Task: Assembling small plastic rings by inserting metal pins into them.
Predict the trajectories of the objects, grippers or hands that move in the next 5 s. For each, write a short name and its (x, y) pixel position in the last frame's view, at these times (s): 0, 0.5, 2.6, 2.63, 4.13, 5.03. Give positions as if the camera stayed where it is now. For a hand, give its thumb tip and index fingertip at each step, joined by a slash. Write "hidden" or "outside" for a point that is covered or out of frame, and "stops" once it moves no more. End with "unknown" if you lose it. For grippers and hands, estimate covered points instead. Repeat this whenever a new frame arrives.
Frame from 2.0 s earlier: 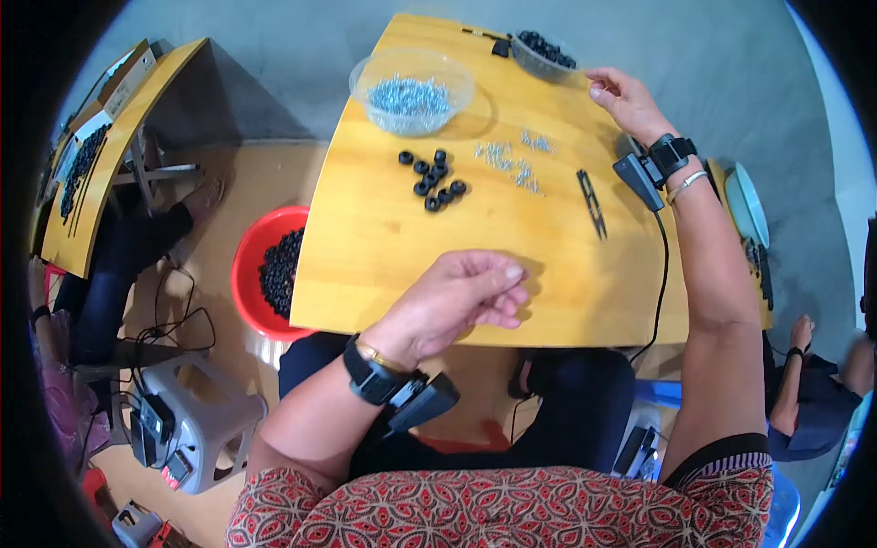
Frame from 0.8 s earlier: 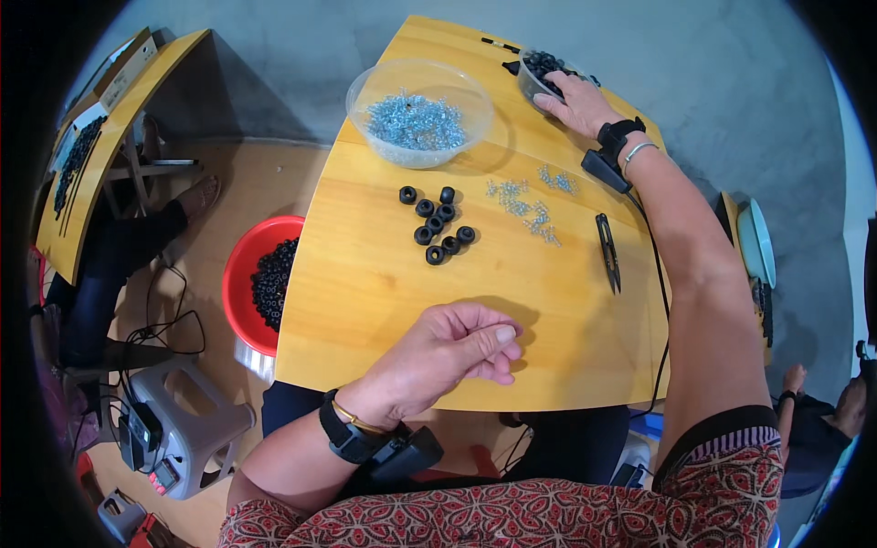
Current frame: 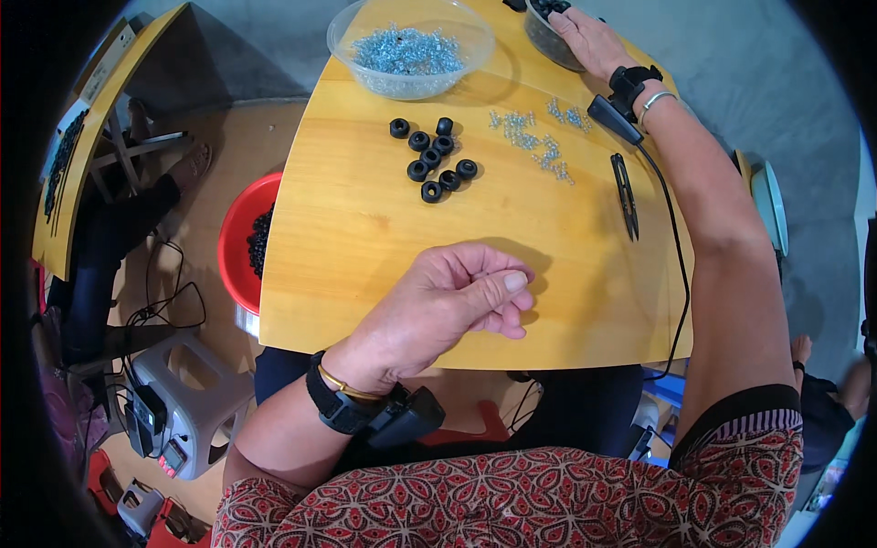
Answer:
black plastic ring: hidden hidden (552, 262) (551, 265) (509, 204) (509, 204)
black plastic ring: hidden hidden (463, 233) (461, 235) (494, 193) (494, 193)
left hand: (513, 275)/(529, 275) (511, 275)/(527, 271) (508, 291)/(503, 221) (507, 291)/(502, 221) (486, 301)/(478, 221) (467, 275)/(457, 194)
right hand: outside outside (552, 223)/(569, 213) (544, 232)/(561, 220) (515, 62)/(498, 44) (592, 112)/(589, 116)

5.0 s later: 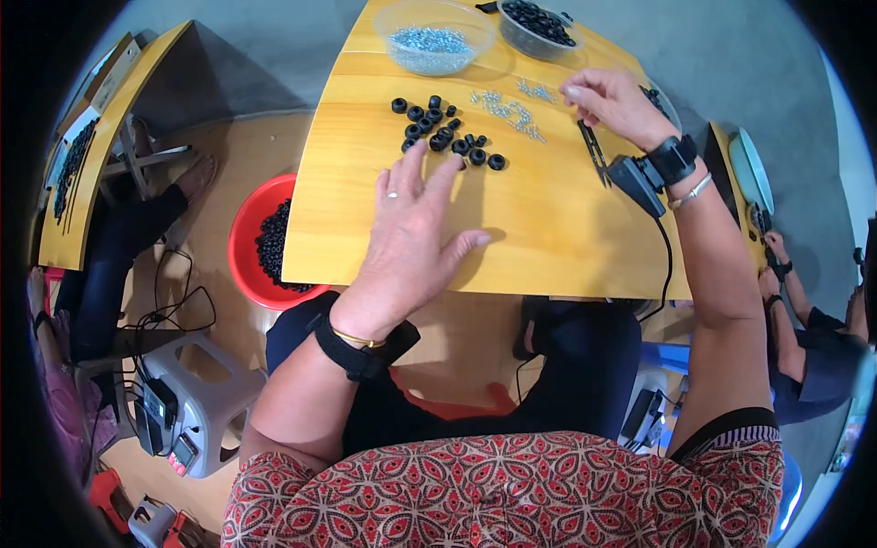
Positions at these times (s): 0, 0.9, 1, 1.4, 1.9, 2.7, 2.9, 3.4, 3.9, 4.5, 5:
black plastic ring: (496, 162) (506, 159) (481, 155) (471, 158) (505, 154) (505, 154) (505, 156) (537, 174) (529, 198) (528, 201) (529, 211)
black plastic ring: (460, 147) (450, 177) stops
black plastic forked bracket: hidden hidden hidden hidden (556, 171) hidden hidden hidden hidden (577, 217) hidden
left hand: (467, 232)/(453, 160) (465, 212)/(461, 193) (485, 234)/(483, 221) (517, 260)/(512, 249) (509, 239)/(502, 232) (545, 277)/(537, 278) (542, 272)/(539, 274) (506, 201)/(523, 195) (503, 184)/(530, 193) (502, 182)/(530, 207) (516, 203)/(527, 210)
right hand: (564, 91)/(563, 96) (506, 144)/(512, 133) (490, 148)/(490, 135) (477, 159)/(474, 146) (564, 170)/(554, 163) (552, 145)/(548, 149) (517, 155)/(519, 141) (550, 168)/(521, 165) (548, 189)/(518, 169) (535, 212)/(533, 178) (561, 151)/(564, 145)

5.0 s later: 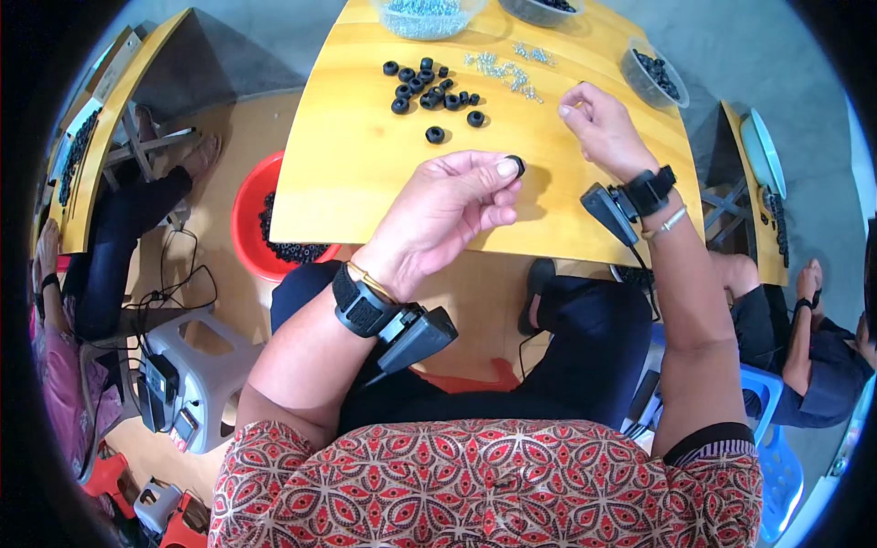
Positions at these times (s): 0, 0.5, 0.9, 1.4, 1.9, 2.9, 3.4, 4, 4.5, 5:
black plastic ring: (515, 166) (505, 158) (509, 150) (530, 161) (528, 161) (583, 130) (569, 136) stops
black plastic forked bracket: hidden hidden hidden hidden hidden (607, 141) (595, 139) (591, 140) (584, 137) (576, 140)
small metal pin: hidden (543, 98) (562, 141) (543, 166) (530, 157) (578, 131) (567, 137) (568, 139) (565, 137) hidden
left hand: (503, 160)/(517, 168) (489, 155)/(505, 163) (495, 146)/(524, 151) (517, 157)/(534, 149) (511, 153)/(542, 156) (558, 126)/(579, 130) (549, 133)/(569, 136) (551, 132)/(571, 137) (546, 130)/(564, 143) (550, 132)/(567, 145)
right hand: (557, 114)/(561, 109) (547, 100)/(547, 100) (568, 144)/(571, 153) (552, 170)/(561, 166) (590, 138)/(582, 132) (611, 146)/(590, 123) (604, 142)/(590, 124) (596, 145)/(596, 129) (589, 143)/(591, 129) (580, 147)/(586, 137)

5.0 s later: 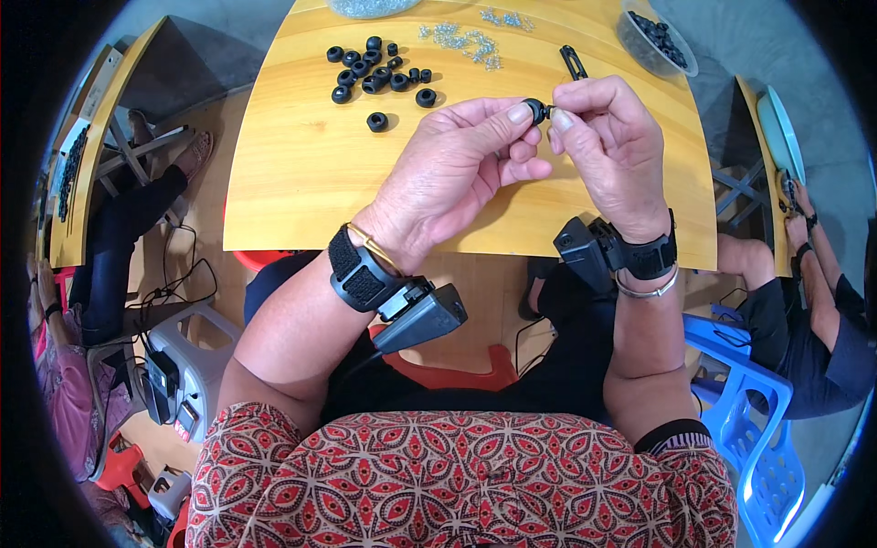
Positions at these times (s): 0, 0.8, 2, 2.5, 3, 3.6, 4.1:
black plastic ring: (533, 111) (534, 124) (533, 129) (525, 136) (533, 131) (538, 135) (545, 128)
black plastic forked bracket: (551, 111) (552, 133) (545, 146) (542, 146) (540, 147) (543, 151) (547, 143)
left hand: (514, 103)/(538, 117) (521, 119)/(542, 117) (523, 115)/(540, 145) (527, 132)/(541, 156) (510, 114)/(527, 138) (518, 118)/(529, 149) (525, 124)/(536, 149)
right hand: (556, 119)/(562, 107) (550, 139)/(553, 129) (536, 153)/(524, 110) (524, 157)/(512, 119) (528, 159)/(524, 117) (526, 164)/(528, 122) (528, 154)/(534, 114)

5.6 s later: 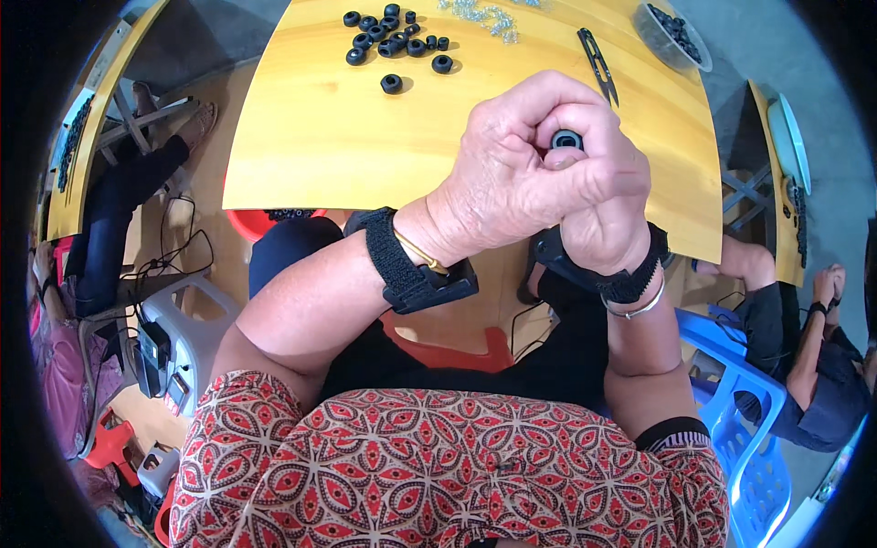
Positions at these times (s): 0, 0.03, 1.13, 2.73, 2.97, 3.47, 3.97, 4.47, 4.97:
black plastic ring: (566, 141) (565, 141) (577, 97) hidden hidden hidden hidden hidden hidden
black plastic ring: (441, 64) (441, 64) (441, 64) (441, 64) (441, 64) (449, 63) (469, 52) (441, 52) (448, 46)
left hand: (605, 179)/(604, 112) (603, 180)/(605, 112) (558, 85)/(573, 105) (548, 138)/(556, 158) (566, 172)/(561, 193) (566, 174)/(567, 200) (472, 74)/(506, 82) (456, 53)/(494, 65) (463, 54)/(502, 65)
right hand: (541, 158)/(541, 148) (542, 158)/(543, 147) (593, 104)/(587, 98) (564, 10)/(570, 8) (558, 8)/(553, 9) (479, 56)/(477, 44) (510, 65)/(487, 49) stops

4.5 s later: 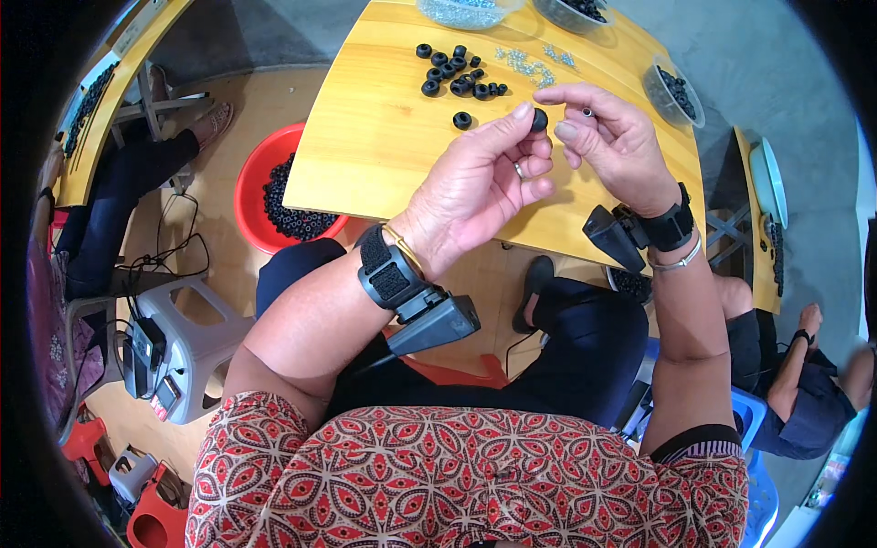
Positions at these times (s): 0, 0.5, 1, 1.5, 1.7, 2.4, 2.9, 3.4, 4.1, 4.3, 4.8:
black plastic ring: (537, 121) (551, 121) (550, 125) (557, 126) (546, 124) (539, 137) (537, 143) (526, 123) (577, 154) (565, 149) hidden
small metal pin: (586, 112) (591, 121) (587, 123) (591, 128) hidden hidden hidden hidden (601, 161) (592, 158) hidden
small black plastic bushing: (503, 89) (503, 89) (503, 89) (503, 89) (503, 89) (503, 89) (507, 88) (566, 113) (571, 149) (558, 151) (577, 108)
left hand: (515, 108)/(543, 123) (525, 112)/(554, 126) (529, 115)/(549, 126) (531, 117)/(558, 131) (523, 111)/(555, 125) (533, 127)/(552, 142) (538, 138)/(553, 147) (516, 116)/(537, 120) (551, 143)/(567, 148) (541, 138)/(558, 144) unknown
right hand: (556, 131)/(540, 99) (562, 128)/(540, 103) (560, 140)/(547, 103) (563, 130)/(544, 106) (566, 125)/(548, 99) (557, 122)/(542, 110) (512, 90)/(511, 78) (568, 124)/(565, 111) (578, 161)/(575, 152) (573, 158)/(570, 143) (603, 141)/(588, 133)

